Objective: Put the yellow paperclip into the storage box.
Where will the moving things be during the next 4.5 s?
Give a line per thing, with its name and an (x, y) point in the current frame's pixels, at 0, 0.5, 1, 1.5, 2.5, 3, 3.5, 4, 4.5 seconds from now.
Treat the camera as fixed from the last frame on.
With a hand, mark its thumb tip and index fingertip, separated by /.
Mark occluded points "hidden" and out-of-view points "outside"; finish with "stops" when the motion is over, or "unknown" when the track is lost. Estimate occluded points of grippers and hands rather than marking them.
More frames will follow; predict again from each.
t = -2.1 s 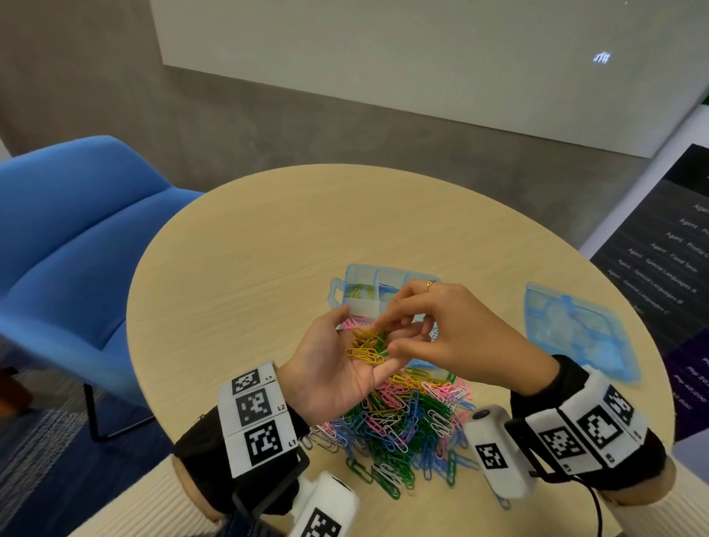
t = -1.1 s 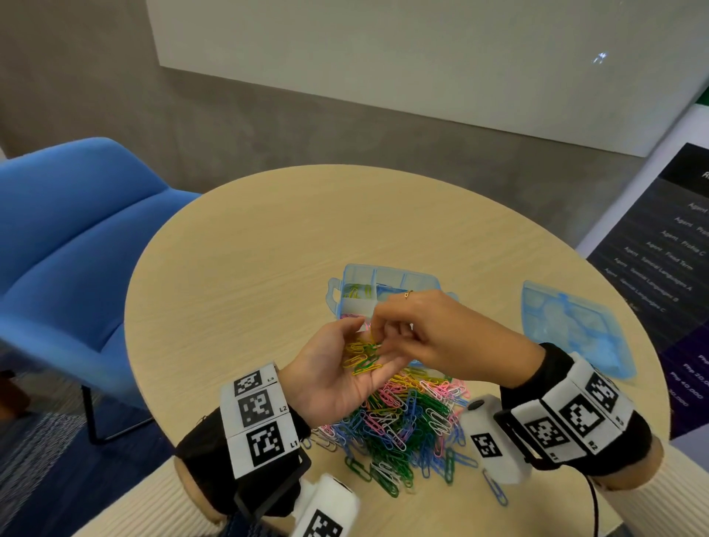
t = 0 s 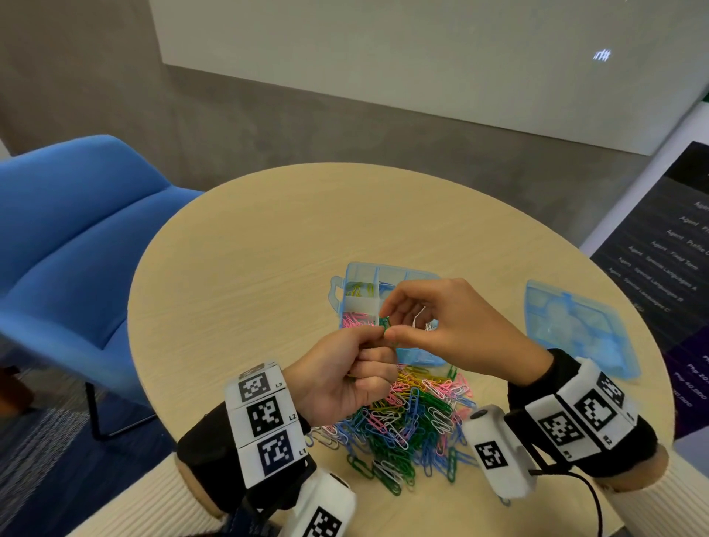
small bunch of yellow paperclips: hidden hidden hidden (349, 336) (358, 352) (325, 328) (309, 294) (363, 289) (363, 289)
green paperclip: (384, 323) (380, 312) (387, 308) (404, 291) (411, 303) (413, 308) hidden hidden hidden
left hand: (391, 333)/(388, 340) (382, 320)/(382, 332) (382, 312)/(390, 329) (352, 298)/(389, 286) (375, 320)/(382, 315) (336, 300)/(371, 286) (322, 282)/(345, 257) (354, 223)/(383, 241) (362, 287)/(378, 304)
right hand: (384, 331)/(383, 320) (393, 320)/(392, 310) (388, 323)/(398, 307) (397, 295)/(396, 305) (376, 329)/(374, 330) (418, 305)/(417, 308) (417, 290)/(417, 301) (453, 282)/(454, 296) (426, 370)/(424, 369)

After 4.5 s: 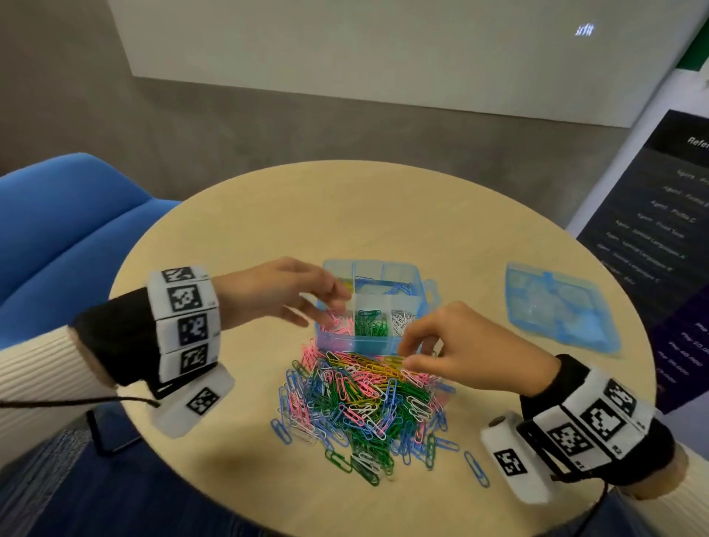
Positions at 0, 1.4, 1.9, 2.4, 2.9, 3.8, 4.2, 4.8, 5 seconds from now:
large bunch of yellow paperclips: (371, 364) (380, 329) (348, 360) (340, 357) (327, 351) (324, 349) (332, 358) (327, 359) (318, 356)
pink paperclip: hidden hidden hidden hidden hidden hidden (342, 360) (343, 334) (335, 335)
left hand: (330, 282)/(348, 299) (335, 327)/(368, 363) (348, 330)/(395, 336) (339, 323)/(389, 334) (327, 322)/(372, 328) (319, 318)/(362, 318) (329, 324)/(360, 323) (331, 327)/(362, 334) (325, 326)/(354, 324)
right hand: (399, 360)/(398, 359) (375, 339)/(376, 328) (369, 343)/(355, 320) (366, 356)/(365, 355) (360, 321)/(362, 326) (342, 347)/(345, 346) (348, 353)/(351, 356) (353, 329)/(360, 334) (343, 332)/(353, 339)

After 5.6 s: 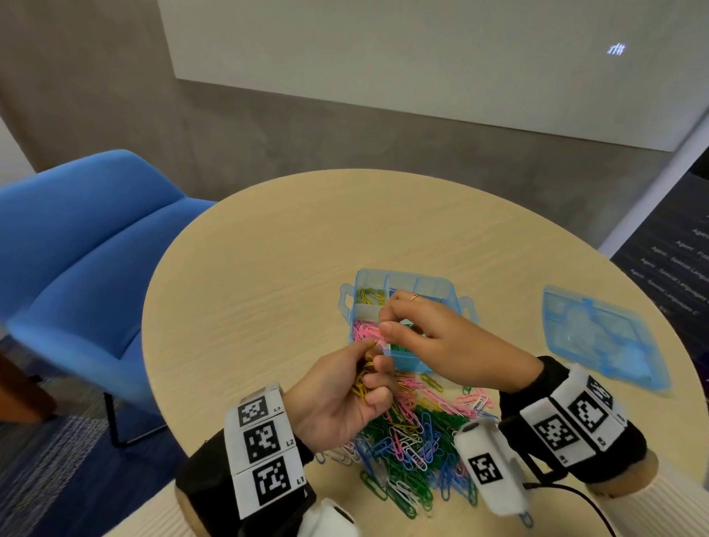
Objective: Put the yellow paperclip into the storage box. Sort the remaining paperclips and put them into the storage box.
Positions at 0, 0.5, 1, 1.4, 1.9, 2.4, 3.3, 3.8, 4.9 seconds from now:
large bunch of yellow paperclips: (362, 379) (355, 371) (356, 372) (356, 369) (357, 377) (356, 373) (345, 359) (358, 297) (384, 296)
left hand: (380, 343)/(374, 356) (377, 349)/(376, 348) (370, 344)/(385, 344) (335, 317)/(402, 338) (342, 323)/(394, 339) (347, 328)/(403, 344) (345, 322)/(365, 332) (355, 279)/(358, 266) (378, 250)/(385, 232)
right hand: (377, 325)/(388, 343) (368, 305)/(377, 320) (371, 339)/(363, 337) (352, 342)/(348, 340) (343, 347)/(346, 352) (405, 284)/(400, 285) (417, 298)/(424, 264) (469, 296)/(467, 272) (486, 322)/(476, 317)

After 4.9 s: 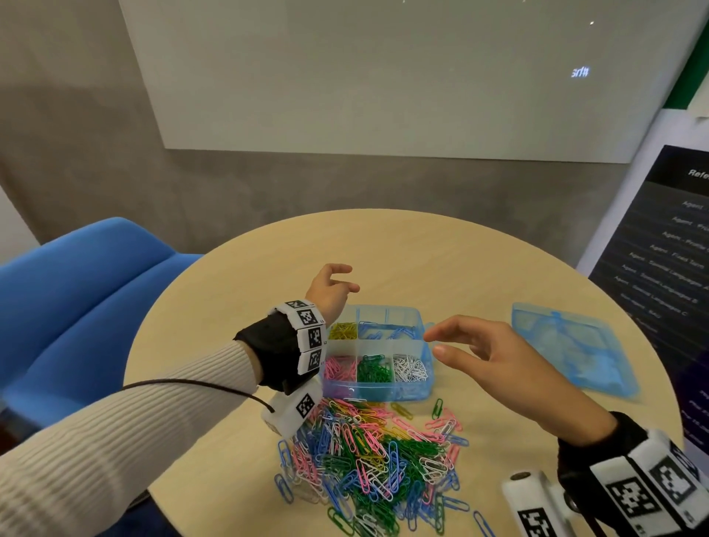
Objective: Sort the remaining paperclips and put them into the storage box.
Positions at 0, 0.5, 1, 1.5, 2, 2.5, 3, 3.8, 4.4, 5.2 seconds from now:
small tangle of green paperclips: hidden hidden hidden hidden (406, 420) (377, 380) (372, 381) (364, 368) (374, 359) (375, 338)
left hand: (343, 287)/(349, 270) (338, 356)/(354, 351) (413, 438)/(414, 421) (411, 457)/(410, 435) (405, 430)/(401, 420) (383, 394)/(375, 396) (370, 394)/(366, 395) (363, 373)/(362, 374) (368, 358)/(369, 354) (384, 325)/(382, 329)
right hand: (432, 346)/(423, 343) (429, 413)/(425, 402) (429, 387)/(439, 383) (398, 367)/(414, 374) (403, 360)/(414, 374) (383, 372)/(392, 393) (390, 372)/(380, 375) (404, 353)/(402, 364) stops

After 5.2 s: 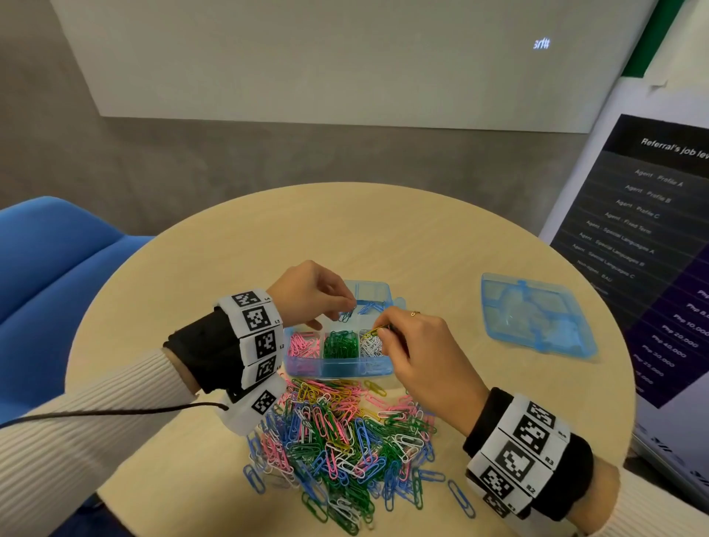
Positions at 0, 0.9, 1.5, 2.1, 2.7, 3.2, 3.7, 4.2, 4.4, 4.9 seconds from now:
yellow paperclip: hidden hidden hidden hidden hidden hidden hidden hidden (309, 320) (310, 287)
left hand: (354, 302)/(353, 306) (335, 303)/(335, 302) (342, 304)/(343, 304) (343, 319)/(342, 311) (270, 326)/(278, 333) (307, 337)/(307, 328) (305, 347)/(298, 331) (300, 314)/(297, 312) (313, 309)/(309, 307) (311, 271)/(306, 277)
right hand: (378, 327)/(375, 339) (382, 326)/(376, 329) (368, 309)/(351, 312) (375, 320)/(363, 316) (325, 283)/(322, 295) (368, 327)/(364, 324) (406, 351)/(407, 330) (384, 319)/(379, 304) (386, 319)/(381, 308) (389, 319)/(384, 310)

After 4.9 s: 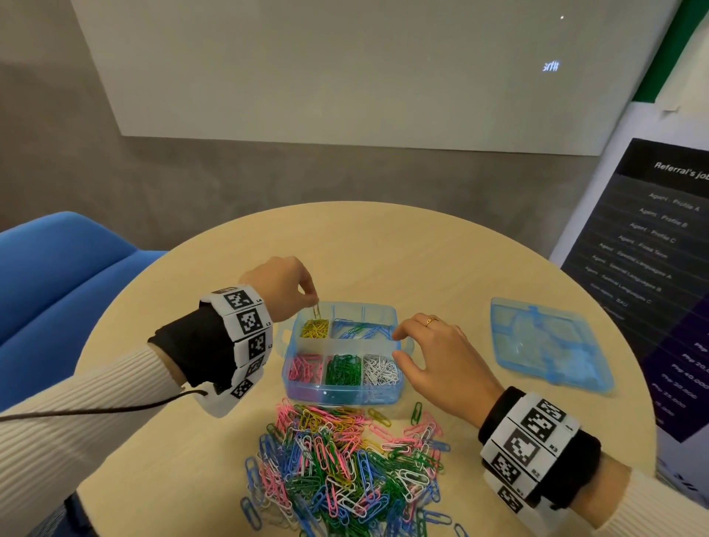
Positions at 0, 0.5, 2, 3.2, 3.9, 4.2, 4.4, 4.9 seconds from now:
bunch of green and white paperclips: hidden hidden (404, 443) (385, 422) (383, 446) (389, 462) (389, 463) (383, 466)
left hand: (317, 294)/(312, 300) (340, 393)/(351, 383) (393, 447)/(390, 438) (377, 429)/(369, 425) (370, 414)/(374, 409) (382, 454)/(386, 441) (380, 457)/(385, 442) (376, 440)/(385, 430)
right hand: (394, 346)/(389, 336) (390, 353)/(385, 344) (387, 360)/(380, 353) (385, 407)/(343, 420) (404, 401)/(352, 424) (402, 401)/(345, 424) (402, 400)/(345, 425) (395, 407)/(343, 430)

